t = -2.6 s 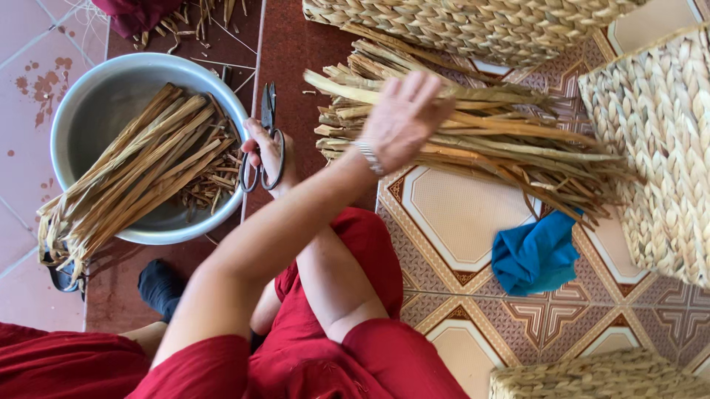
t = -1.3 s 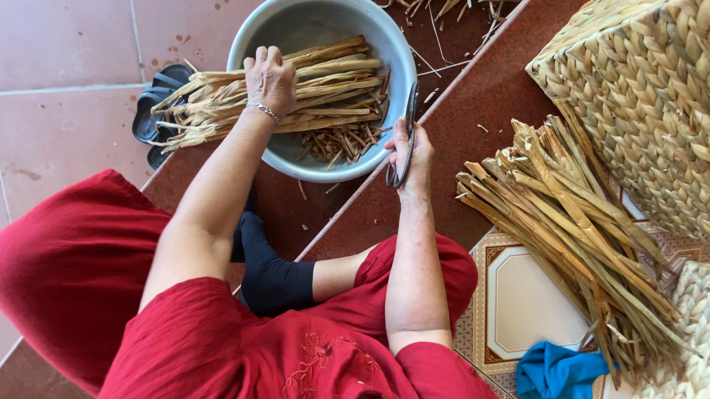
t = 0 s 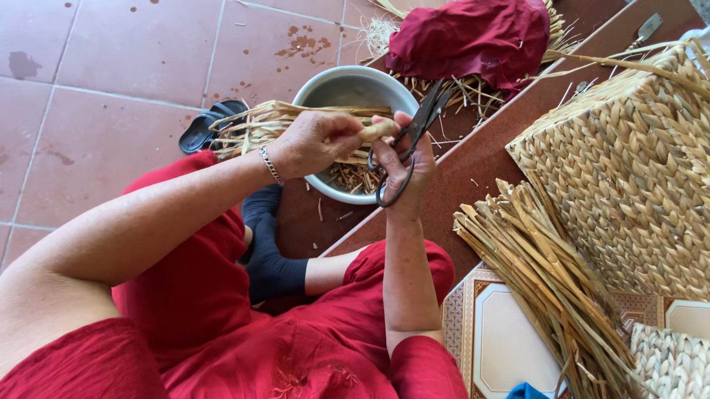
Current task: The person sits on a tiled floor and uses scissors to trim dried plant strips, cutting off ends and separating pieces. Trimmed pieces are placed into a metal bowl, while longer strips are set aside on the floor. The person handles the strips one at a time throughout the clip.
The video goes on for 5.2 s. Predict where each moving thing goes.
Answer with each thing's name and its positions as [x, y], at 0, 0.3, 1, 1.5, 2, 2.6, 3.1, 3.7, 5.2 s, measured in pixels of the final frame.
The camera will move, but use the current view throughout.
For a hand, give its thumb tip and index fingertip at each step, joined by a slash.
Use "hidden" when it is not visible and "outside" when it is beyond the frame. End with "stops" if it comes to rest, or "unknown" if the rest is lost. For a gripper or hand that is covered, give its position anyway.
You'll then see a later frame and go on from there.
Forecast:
black metal scissors: [408, 139] [420, 143] [416, 147] [393, 147] [380, 154] [383, 155] [387, 152] [445, 173] [401, 160]
pale dried plant strip: [311, 150] [335, 159] [336, 165] [337, 175] [325, 164] [328, 172] [331, 171] [366, 105] [340, 130]
left hand: [360, 144]/[363, 135] [379, 148]/[381, 140] [388, 144]/[389, 139] [377, 126]/[377, 127] [372, 124]/[371, 127] [375, 132]/[372, 135] [388, 132]/[388, 133] [330, 54]/[320, 50] [374, 111]/[368, 110]
right hand: [379, 142]/[400, 118] [391, 143]/[408, 128] [392, 149]/[405, 135] [383, 146]/[381, 134] [374, 148]/[378, 138] [381, 146]/[379, 142] [372, 148]/[370, 151] [461, 159]/[449, 156] [404, 140]/[383, 146]

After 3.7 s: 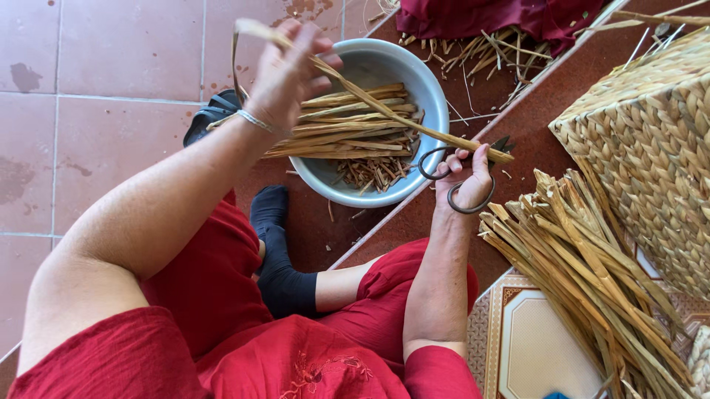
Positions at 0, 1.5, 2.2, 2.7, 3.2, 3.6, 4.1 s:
black metal scissors: [472, 166] [412, 162] [446, 129] [447, 167] [443, 174] [472, 177] [466, 176]
pale dried plant strip: [366, 96] [336, 132] [376, 96] [378, 85] [355, 65] [342, 51] [340, 43]
left hand: [310, 43]/[301, 33] [376, 104]/[368, 104] [376, 71]/[392, 38] [403, 110]/[406, 107] [378, 119]/[376, 119] [376, 72]/[372, 65] [367, 29]/[363, 33]
right hand: [491, 148]/[476, 146] [414, 141]/[391, 143] [460, 106]/[435, 115] [477, 141]/[449, 143] [447, 154]/[423, 154] [488, 162]/[467, 155] [479, 162]/[463, 155]

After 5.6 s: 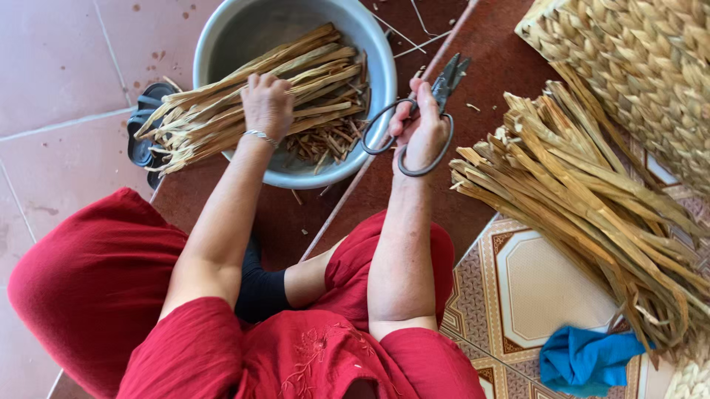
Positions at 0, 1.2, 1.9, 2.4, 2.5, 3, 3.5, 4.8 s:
black metal scissors: [424, 113] [382, 87] [339, 123] [358, 107] [363, 107] [443, 99] [397, 116] [374, 104]
pale dried plant strip: [266, 102] [245, 167] [233, 147] [240, 159] [240, 165] [302, 102] [293, 140] [284, 147]
left hand: [294, 88]/[293, 82] [335, 113]/[333, 93] [305, 85]/[311, 82] [320, 106]/[316, 81] [330, 118]/[319, 93] [190, 74]/[233, 74] [202, 59]/[201, 40] [257, 105]/[240, 79]
right hand: [430, 85]/[413, 83] [346, 100]/[358, 74] [326, 120]/[325, 102] [337, 104]/[342, 112] [338, 106]/[343, 109] [435, 73]/[427, 80] [381, 90]/[395, 85] [355, 104]/[359, 107]

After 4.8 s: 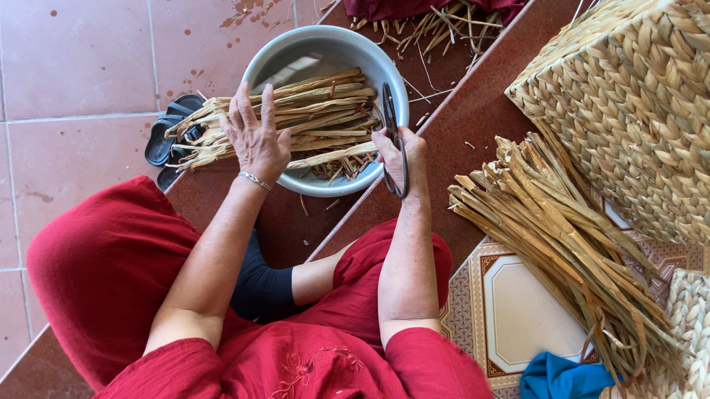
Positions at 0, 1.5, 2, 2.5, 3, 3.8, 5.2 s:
black metal scissors: [392, 135] [363, 141] [412, 137] [416, 135] [418, 132] [383, 122] [377, 115]
pale dried plant strip: [311, 161] [577, 244] hidden hidden hidden hidden hidden
brownish dried plant strip: hidden hidden hidden [296, 146] [305, 149] [289, 171] [287, 159]
left hand: [291, 125]/[282, 102] [511, 244]/[558, 241] [318, 107]/[322, 106] [325, 145]/[324, 146] [322, 142]/[319, 139] [337, 149]/[334, 126] [329, 108]/[329, 107]
right hand: [377, 133]/[378, 136] [351, 142]/[364, 146] [398, 128]/[406, 125] [402, 125]/[414, 122] [408, 123]/[413, 122] [355, 132]/[368, 107] [358, 117]/[362, 100]

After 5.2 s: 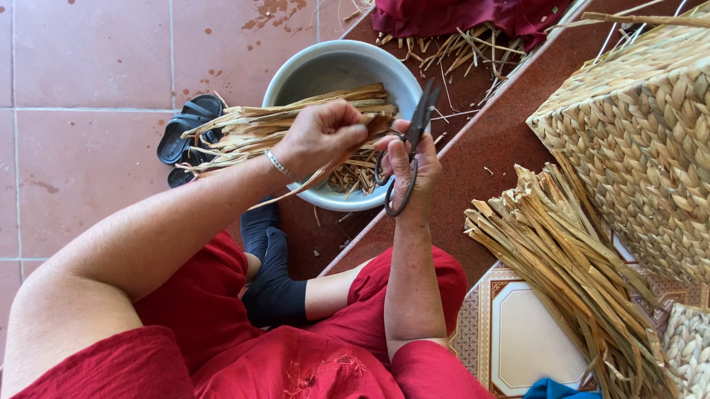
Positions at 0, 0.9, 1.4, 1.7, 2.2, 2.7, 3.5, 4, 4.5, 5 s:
black metal scissors: [410, 144] [373, 160] [376, 159] [374, 153] [396, 150] [427, 162] [463, 157] [413, 158] [408, 157] [440, 159]
brownish dried plant strip: [316, 178] [315, 171] [314, 174] [312, 165] [314, 177] [332, 144] [347, 145] [328, 173] [327, 174] [347, 179]
thin plant sliver: hidden hidden hidden hidden hidden hidden [283, 117] [367, 99] [393, 64] hidden
left hand: [363, 133]/[361, 130] [357, 113]/[352, 117] [364, 122]/[360, 128] [362, 120]/[360, 124] [363, 129]/[365, 129] [373, 183]/[367, 176] outside [337, 111]/[336, 106] [340, 130]/[341, 124] [334, 80]/[327, 63]
right hand: [393, 146]/[396, 127] [371, 157]/[361, 148] [375, 157]/[361, 149] [376, 155]/[358, 154] [389, 144]/[372, 143] [435, 134]/[423, 135] [458, 137]/[452, 143] [414, 156]/[392, 142] [405, 145]/[389, 156] [431, 140]/[415, 143]

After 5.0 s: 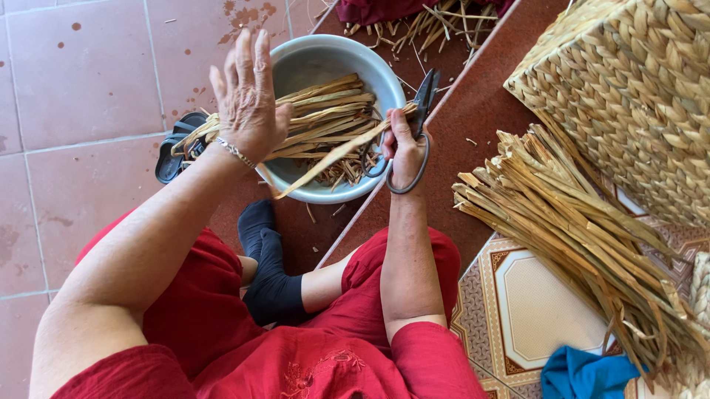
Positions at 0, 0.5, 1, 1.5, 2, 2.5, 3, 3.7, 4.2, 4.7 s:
black metal scissors: [414, 131] [399, 140] [411, 142] [402, 144] [417, 137] [418, 129] [406, 123] [350, 133] [334, 149] [336, 151]
brownish dried plant strip: [322, 164] [325, 104] [685, 235] [618, 236] hidden hidden hidden hidden hidden hidden
pale dried plant strip: hidden hidden hidden hidden hidden [310, 125] [320, 168] [281, 159] [288, 175] [289, 175]
left hand: [287, 66]/[279, 51] [301, 95]/[310, 94] [548, 197]/[604, 202] [505, 201]/[547, 199] [326, 103]/[323, 100] [339, 125]/[334, 119] [349, 167]/[343, 146] [321, 115]/[324, 112] [313, 109]/[316, 109] [311, 109]/[315, 115]
right hand: [400, 113]/[387, 119] [379, 140]/[378, 120] [397, 128]/[396, 122] [397, 128]/[395, 120] [399, 122]/[411, 118] [408, 118]/[407, 122] [381, 132]/[393, 114] [336, 136]/[340, 118] [317, 149]/[332, 124] [322, 147]/[331, 138]

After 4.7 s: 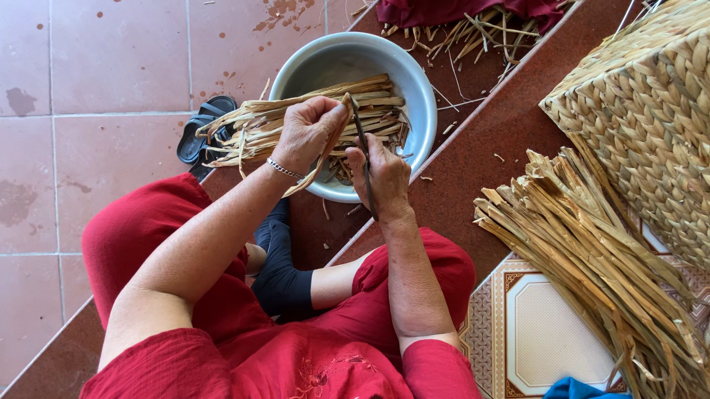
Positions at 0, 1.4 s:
black metal scissors: [364, 153] [459, 148]
pale dried plant strip: [313, 172] [362, 152]
left hand: [344, 108]/[347, 114] [260, 107]/[241, 123]
right hand: [351, 147]/[360, 139] [464, 126]/[453, 130]

